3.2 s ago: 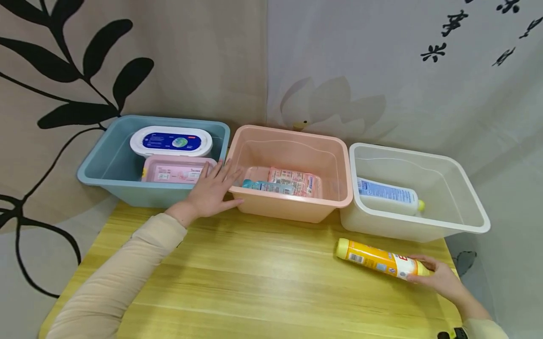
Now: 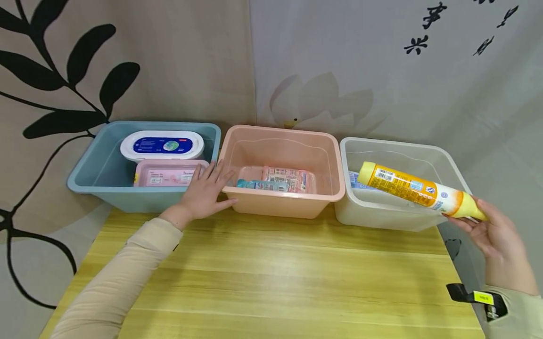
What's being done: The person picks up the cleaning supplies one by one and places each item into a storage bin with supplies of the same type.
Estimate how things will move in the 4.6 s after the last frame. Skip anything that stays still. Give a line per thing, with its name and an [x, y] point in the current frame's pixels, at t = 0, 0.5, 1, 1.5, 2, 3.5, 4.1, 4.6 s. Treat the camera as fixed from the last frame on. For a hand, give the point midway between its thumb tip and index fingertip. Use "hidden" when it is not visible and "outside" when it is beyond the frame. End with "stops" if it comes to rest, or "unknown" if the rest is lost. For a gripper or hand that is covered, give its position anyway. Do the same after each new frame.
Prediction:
yellow and orange detergent bottle: hidden [415, 184] [408, 176] [397, 174] [389, 174] [382, 171] stops

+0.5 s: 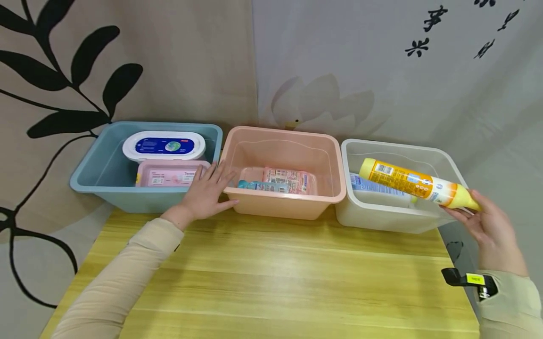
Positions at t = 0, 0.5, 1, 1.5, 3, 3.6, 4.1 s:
yellow and orange detergent bottle: [416, 186] [409, 178] [398, 176] [390, 176] [383, 173] stops
right hand: [461, 189] [447, 178] [431, 173] [421, 172] [435, 170] [443, 161] unknown

